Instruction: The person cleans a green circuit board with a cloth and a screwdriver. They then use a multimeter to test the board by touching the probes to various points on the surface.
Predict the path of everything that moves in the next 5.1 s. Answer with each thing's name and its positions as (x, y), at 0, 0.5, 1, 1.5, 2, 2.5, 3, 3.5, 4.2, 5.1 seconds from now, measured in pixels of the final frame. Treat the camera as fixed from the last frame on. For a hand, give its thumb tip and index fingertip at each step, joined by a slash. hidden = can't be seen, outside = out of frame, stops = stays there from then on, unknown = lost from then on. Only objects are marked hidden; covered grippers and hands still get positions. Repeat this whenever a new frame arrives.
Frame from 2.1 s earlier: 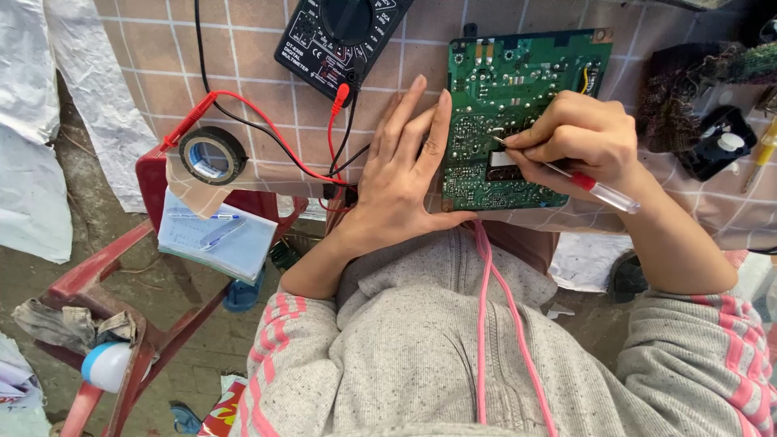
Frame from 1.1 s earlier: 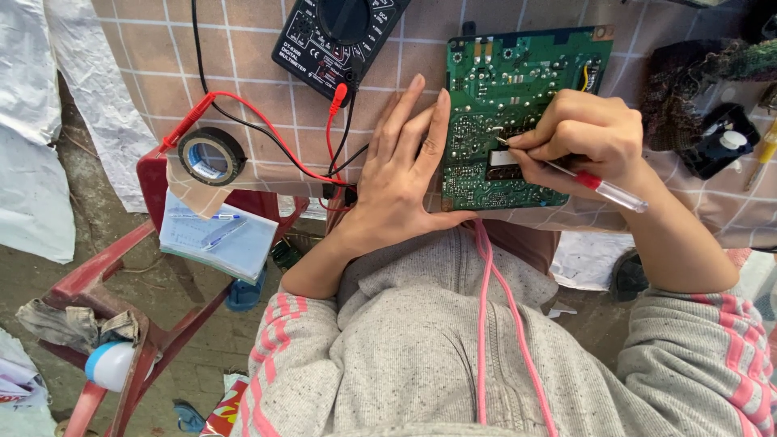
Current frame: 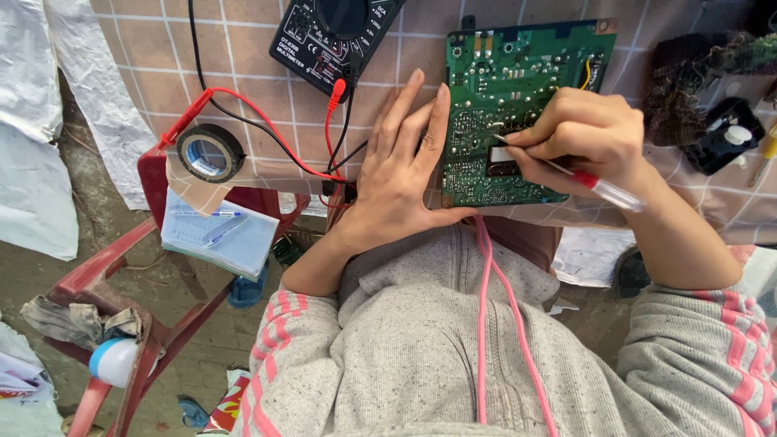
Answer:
screwdriver with red and clear handle: (574, 175) (534, 215) (479, 226) (651, 240) (748, 228) (714, 290) (676, 232) (746, 105) (717, 114) (717, 114)
dark plaid cloth: (702, 73) (702, 73) (702, 73) (702, 73) (741, 165) (621, 255) (443, 313) (450, 291) (516, 312) (525, 151)
left hand: (491, 209)/(447, 97) (487, 217)/(441, 103) (486, 222)/(443, 112) (487, 234)/(449, 118) (487, 229)/(451, 116) (476, 277)/(451, 183) (456, 333)/(446, 308) (443, 299)/(437, 283) (488, 303)/(472, 292) (495, 213)/(444, 104)
right hand: (506, 148)/(534, 159) (494, 188)/(509, 127) (460, 193)/(498, 154) (687, 219)/(642, 208) outside (704, 291)/(689, 264) (657, 214)/(636, 218) (685, 144)/(704, 119) (566, 333)/(540, 314) (524, 140)/(502, 121)

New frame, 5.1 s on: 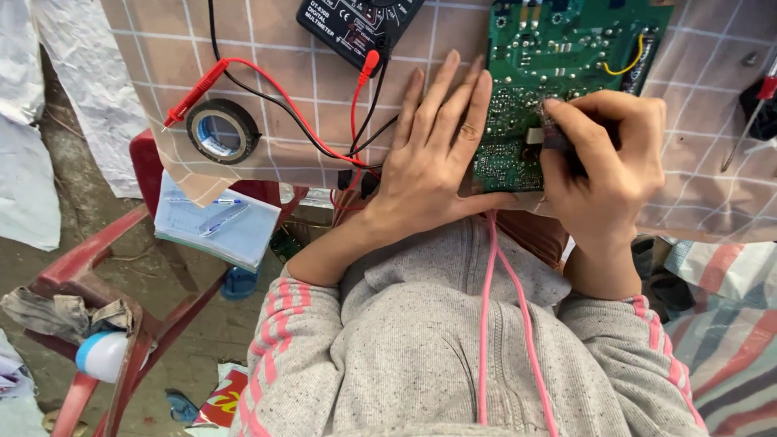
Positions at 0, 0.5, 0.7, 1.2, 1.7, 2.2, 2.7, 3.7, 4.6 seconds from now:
dark plaid cloth: (571, 136) (548, 143) (588, 138) (566, 142) (554, 136) (557, 145) (574, 135) (557, 131) (562, 135)
right hand: (570, 124)/(552, 102) (533, 143)/(531, 115) (590, 127)/(571, 113) (552, 129)/(545, 122) (553, 131)/(535, 112) (535, 129)/(545, 128) (555, 126)/(550, 110) (557, 124)/(535, 107) (536, 140)/(539, 106)

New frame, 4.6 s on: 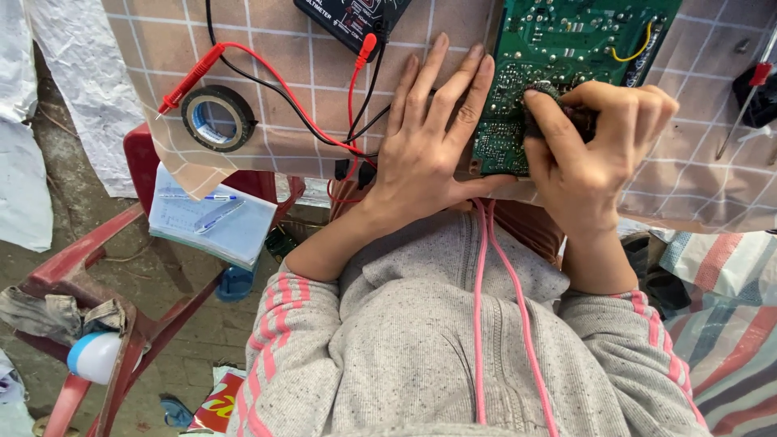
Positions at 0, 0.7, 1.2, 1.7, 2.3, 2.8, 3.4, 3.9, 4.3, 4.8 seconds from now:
screwdriver with red and clear handle: (754, 89) (754, 89) (754, 89) (754, 89) (754, 89) (767, 88) outside outside (691, 178) (587, 156)
dark plaid cloth: (560, 114) (562, 112) (561, 115) (563, 125) (563, 126) outside (723, 32) stops
left hand: (527, 179)/(489, 66) (526, 178)/(487, 65) (526, 179)/(489, 67) (525, 176)/(490, 64) (526, 180)/(489, 67) (534, 184)/(502, 66) (528, 186)/(522, 83) (510, 207)/(501, 125) (521, 214)/(513, 89) (528, 187)/(518, 73)
right hand: (533, 121)/(536, 89) (530, 114)/(542, 93) (547, 107)/(538, 97) (539, 112)/(533, 110) (552, 116)/(535, 117) (713, 133)/(751, 69) (770, 121)/outside outside (663, 154)/(687, 165) (544, 116)/(571, 136)

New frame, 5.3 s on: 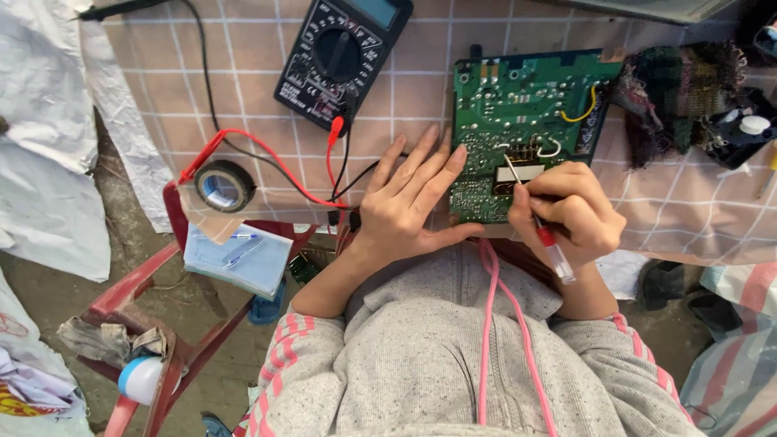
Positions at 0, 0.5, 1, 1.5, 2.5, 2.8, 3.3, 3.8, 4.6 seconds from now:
screwdriver with red and clear handle: (539, 223) (530, 220) (520, 219) stops
right hand: (515, 181)/(531, 208) (515, 175)/(524, 206) (508, 179)/(517, 206) (511, 181)/(517, 204) (511, 182)/(519, 208) (509, 176)/(518, 202) stops

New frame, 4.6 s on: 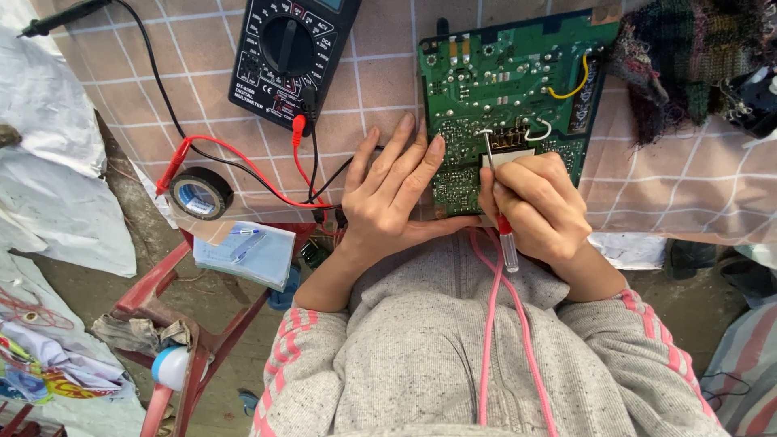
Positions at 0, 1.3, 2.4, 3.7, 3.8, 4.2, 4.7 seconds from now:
screwdriver with red and clear handle: (501, 214) (504, 222) (513, 219) (545, 228) (574, 212) (520, 221) (517, 220)
right hand: (487, 168)/(497, 196) (485, 183)/(509, 217) (493, 177)/(520, 212) (502, 175)/(536, 200) (508, 166)/(532, 195) (482, 176)/(511, 208) (481, 174)/(503, 201)

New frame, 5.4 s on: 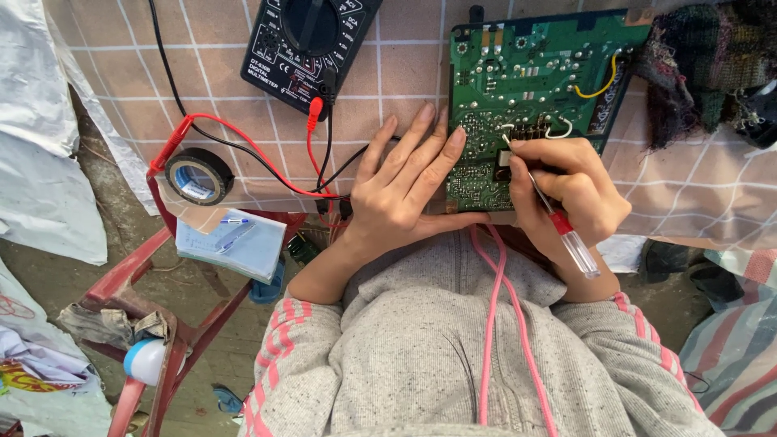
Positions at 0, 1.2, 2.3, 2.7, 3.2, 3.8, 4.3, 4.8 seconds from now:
right hand: (517, 162)/(541, 194) (522, 158)/(547, 187) (527, 155)/(553, 185) (524, 153)/(549, 182) (527, 150)/(552, 179) (523, 158)/(548, 190) (517, 158)/(544, 194) (518, 161)/(545, 196)

